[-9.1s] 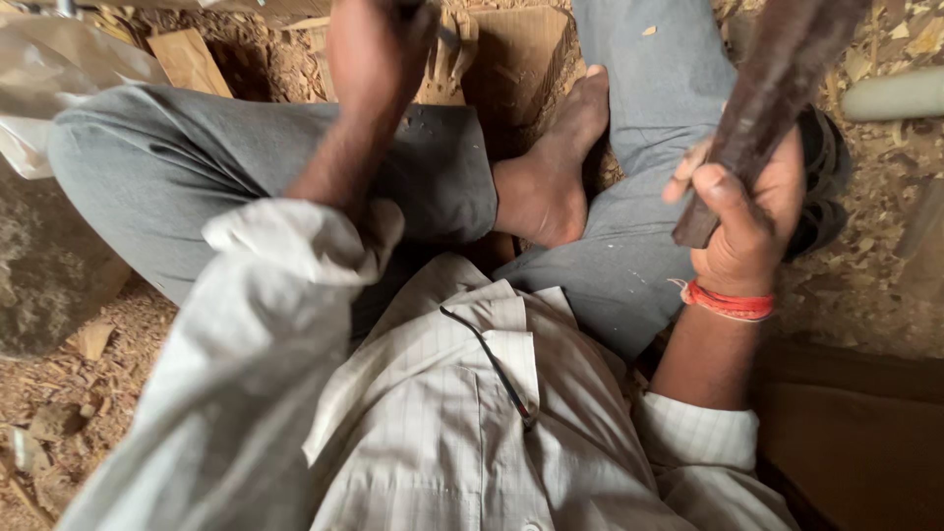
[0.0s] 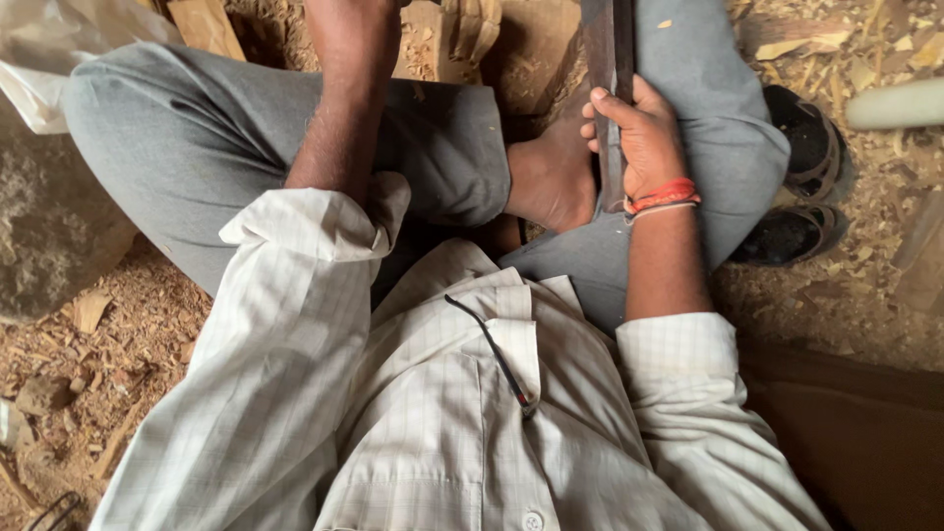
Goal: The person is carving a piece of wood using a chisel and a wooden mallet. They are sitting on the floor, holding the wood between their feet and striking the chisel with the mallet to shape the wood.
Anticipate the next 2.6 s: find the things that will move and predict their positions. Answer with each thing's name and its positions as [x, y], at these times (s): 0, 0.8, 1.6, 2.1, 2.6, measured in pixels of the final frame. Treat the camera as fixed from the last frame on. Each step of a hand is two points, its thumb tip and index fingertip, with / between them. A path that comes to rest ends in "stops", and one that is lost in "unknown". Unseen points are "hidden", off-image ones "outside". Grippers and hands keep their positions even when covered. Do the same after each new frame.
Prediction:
dark wooden mallet: [611, 77] [610, 72] [614, 33] [605, 34] [604, 46]
flat metal chisel: hidden outside outside outside [377, 4]
right hand: [597, 93]/[597, 87] [584, 99]/[591, 92] [588, 75]/[593, 77] stops

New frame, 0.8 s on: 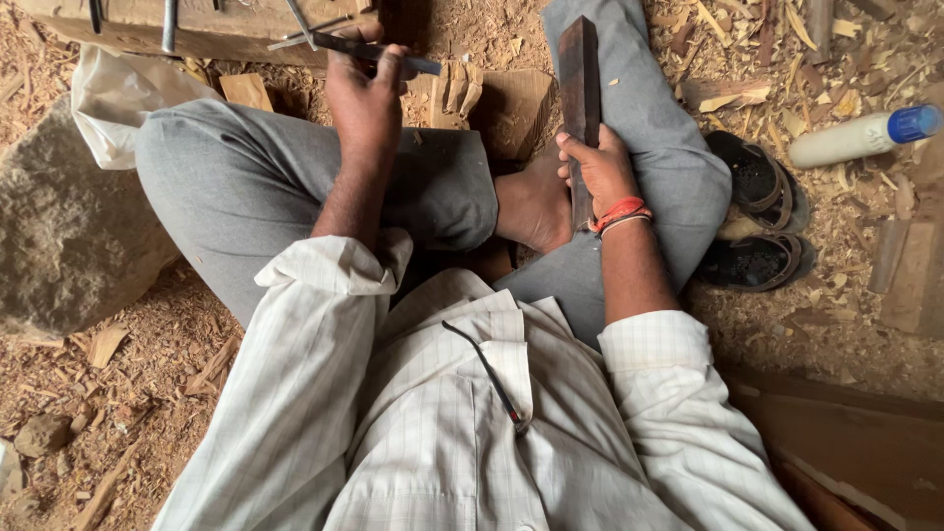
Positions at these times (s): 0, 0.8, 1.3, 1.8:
dark wooden mallet: [581, 115] [581, 83] [574, 84] [574, 94]
flat metal chisel: [372, 53] [427, 15] [433, 10] [385, 61]
left hand: [393, 48]/[377, 32] [430, 10]/[430, 2] [420, 5]/[416, 13] [387, 44]/[369, 36]
right hand: [560, 137]/[566, 133] [561, 117]/[567, 119] stops

